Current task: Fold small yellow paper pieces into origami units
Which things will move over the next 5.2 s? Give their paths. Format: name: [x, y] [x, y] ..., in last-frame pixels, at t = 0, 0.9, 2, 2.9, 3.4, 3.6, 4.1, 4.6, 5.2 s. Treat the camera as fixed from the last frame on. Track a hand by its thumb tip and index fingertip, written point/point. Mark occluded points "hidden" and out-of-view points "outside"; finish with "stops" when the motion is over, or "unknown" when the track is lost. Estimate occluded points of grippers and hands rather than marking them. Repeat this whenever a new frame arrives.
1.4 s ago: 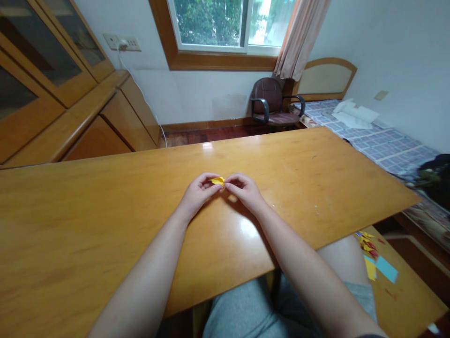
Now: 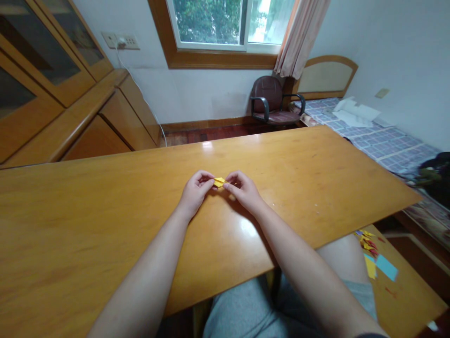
left hand: [216, 181]/[212, 179] [220, 184]/[216, 178] [224, 188]/[220, 184] [217, 183]/[213, 183] [217, 184]/[213, 184] [217, 183]/[213, 181] [222, 186]/[218, 183] [220, 185]/[219, 187] [222, 185]/[217, 179]

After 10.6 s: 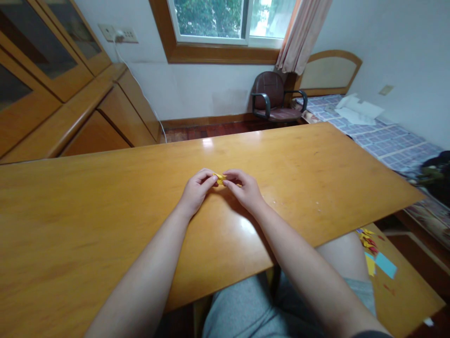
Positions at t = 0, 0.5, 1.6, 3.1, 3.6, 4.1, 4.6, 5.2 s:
right hand: [224, 183]/[222, 177] [229, 183]/[221, 180] [226, 183]/[222, 178] [227, 178]/[226, 179] [229, 177]/[226, 178] [228, 179]/[229, 171] stops

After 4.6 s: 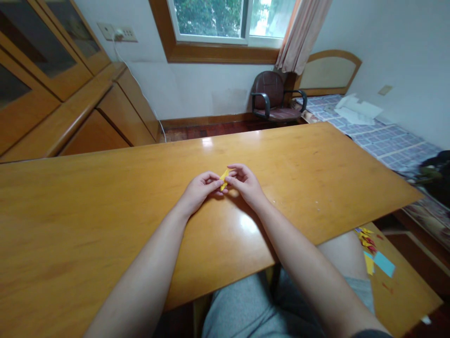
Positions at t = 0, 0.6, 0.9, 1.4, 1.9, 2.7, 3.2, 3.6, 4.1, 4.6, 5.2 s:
right hand: [227, 179]/[229, 169] [226, 180]/[227, 170] [228, 176]/[226, 169] [226, 178]/[226, 178] [224, 181]/[223, 177] [224, 184]/[221, 184] [223, 186]/[221, 188] [223, 183]/[224, 184] [222, 184]/[222, 186] [223, 184]/[222, 184] [225, 183]/[223, 182]

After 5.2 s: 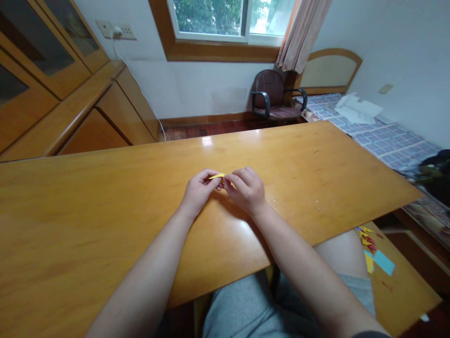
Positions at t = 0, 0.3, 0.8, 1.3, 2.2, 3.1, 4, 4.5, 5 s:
right hand: [226, 182]/[224, 182] [224, 184]/[225, 186] [228, 180]/[227, 179] [227, 177]/[229, 177] [228, 176]/[229, 175] [233, 175]/[230, 173] [228, 177]/[228, 179] stops

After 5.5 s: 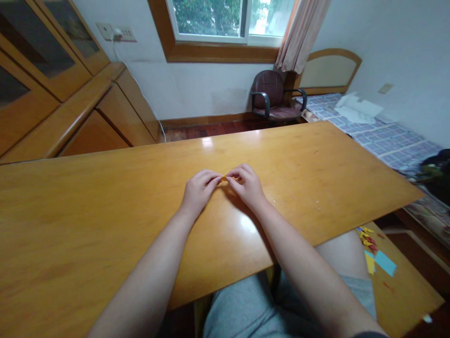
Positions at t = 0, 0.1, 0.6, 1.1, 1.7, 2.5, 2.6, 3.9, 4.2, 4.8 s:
left hand: [221, 179]/[223, 181] [219, 177]/[221, 179] [223, 179]/[223, 176] [223, 179]/[223, 178] [223, 179]/[221, 180] [221, 177]/[215, 177] [220, 176]/[215, 177] [225, 182]/[222, 178] [222, 180]/[219, 176] [222, 179]/[220, 181]
right hand: [228, 178]/[228, 179] [228, 178]/[229, 177] [228, 177]/[229, 172] [229, 178]/[231, 169] [228, 178]/[231, 170] [223, 184]/[226, 172] [224, 183]/[227, 172] [225, 181]/[227, 181] stops

